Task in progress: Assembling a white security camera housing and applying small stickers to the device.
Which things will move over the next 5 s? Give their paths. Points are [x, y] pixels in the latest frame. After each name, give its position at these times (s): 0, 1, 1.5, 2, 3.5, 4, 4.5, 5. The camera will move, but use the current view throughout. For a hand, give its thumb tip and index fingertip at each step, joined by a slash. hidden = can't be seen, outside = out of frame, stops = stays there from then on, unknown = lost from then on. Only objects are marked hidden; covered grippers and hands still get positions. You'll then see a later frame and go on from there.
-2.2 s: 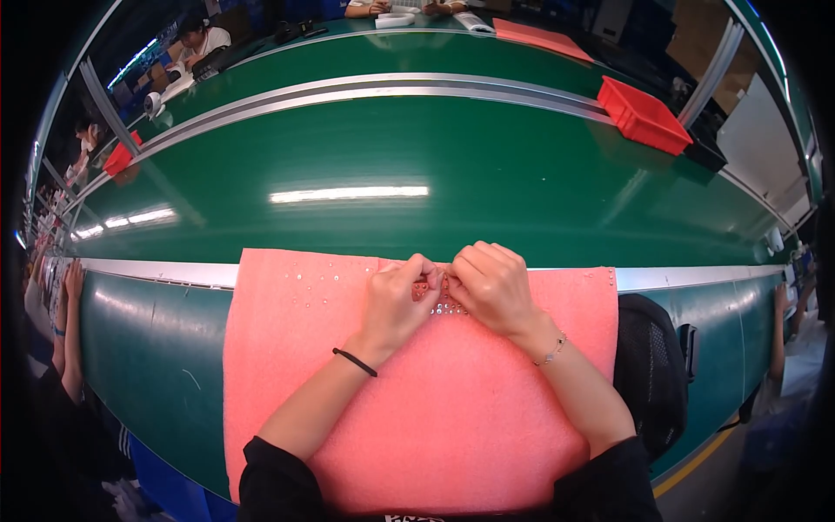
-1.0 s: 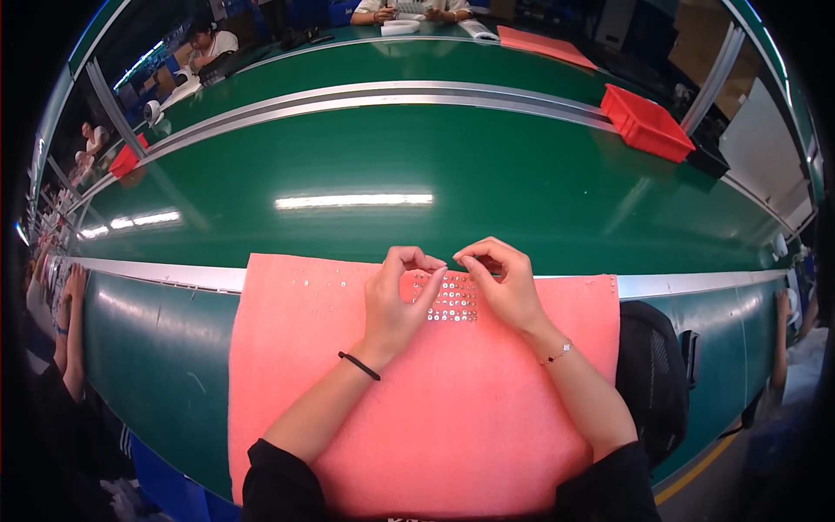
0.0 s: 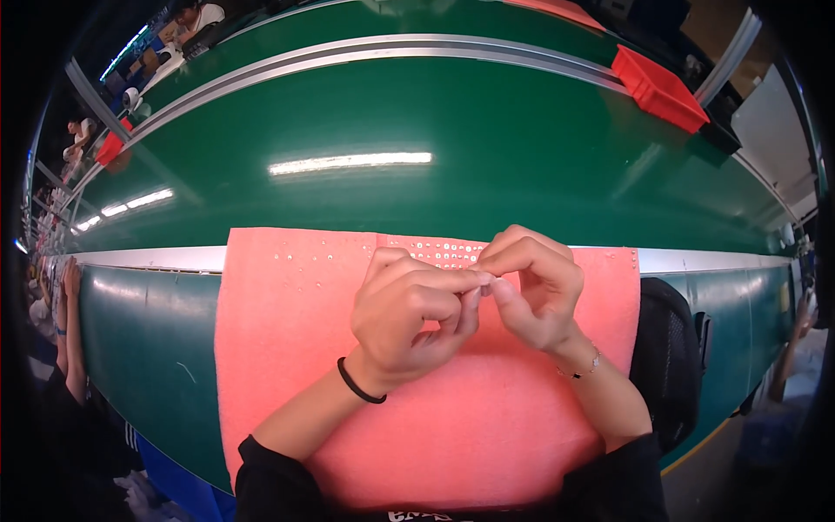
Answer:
left hand: [470, 283]/[449, 313] [474, 282]/[451, 315] [473, 288]/[462, 308] [476, 285]/[465, 309] [467, 276]/[464, 284] [471, 272]/[465, 280] stops
right hand: [481, 280]/[476, 275] [487, 278]/[483, 279] [483, 282]/[482, 282] [489, 282]/[484, 278] [476, 269]/[483, 281] [473, 268]/[477, 277] [478, 270]/[480, 280] [477, 263]/[475, 276]

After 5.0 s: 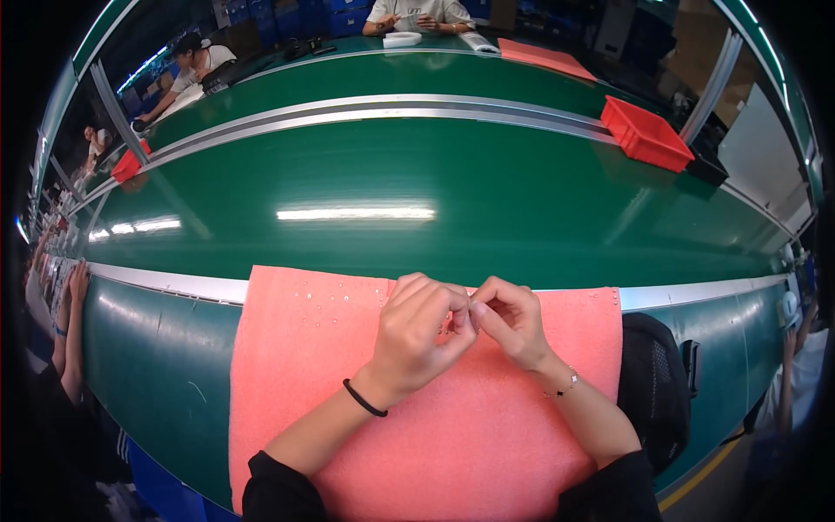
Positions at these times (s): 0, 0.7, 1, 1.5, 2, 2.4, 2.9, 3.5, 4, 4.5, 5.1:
left hand: [465, 312]/[457, 316] [456, 303]/[447, 302] [454, 294]/[439, 284] [453, 292]/[442, 280] [453, 297]/[441, 284] [455, 296]/[441, 286] [452, 295]/[443, 287] [456, 300]/[448, 297] [453, 307]/[448, 304] stops
right hand: [472, 305]/[470, 316] [465, 293]/[461, 301] [463, 287]/[461, 287] [461, 292]/[452, 286] [460, 293]/[451, 293] [461, 291]/[451, 294] [462, 290]/[459, 313] [465, 298]/[462, 312] [468, 304]/[461, 314] stops

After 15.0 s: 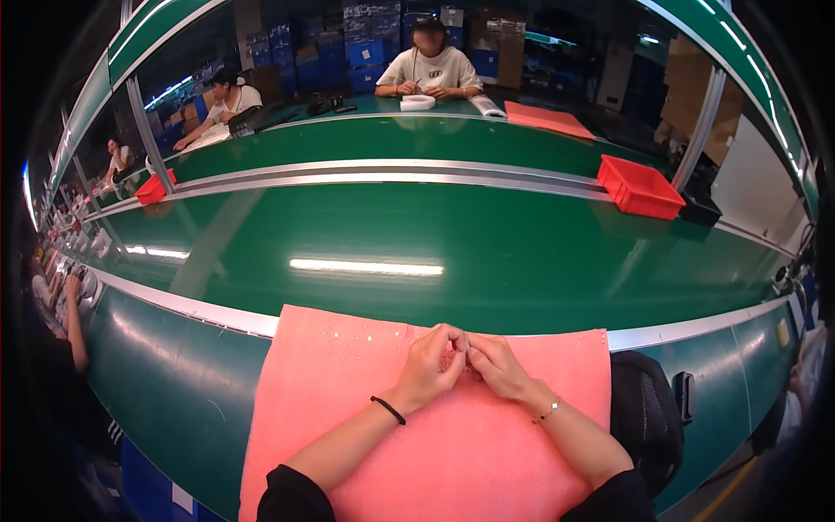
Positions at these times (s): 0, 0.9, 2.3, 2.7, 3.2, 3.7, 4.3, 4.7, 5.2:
left hand: [462, 348]/[458, 343] [461, 349]/[457, 344] [462, 353]/[460, 347] [422, 309]/[406, 306] [460, 356]/[446, 346] [452, 346]/[437, 345] stops
right hand: [468, 349]/[458, 349] [467, 350]/[455, 349] [472, 354]/[463, 353] [509, 308]/[503, 314] [458, 345]/[463, 342] [457, 341]/[465, 341] stops

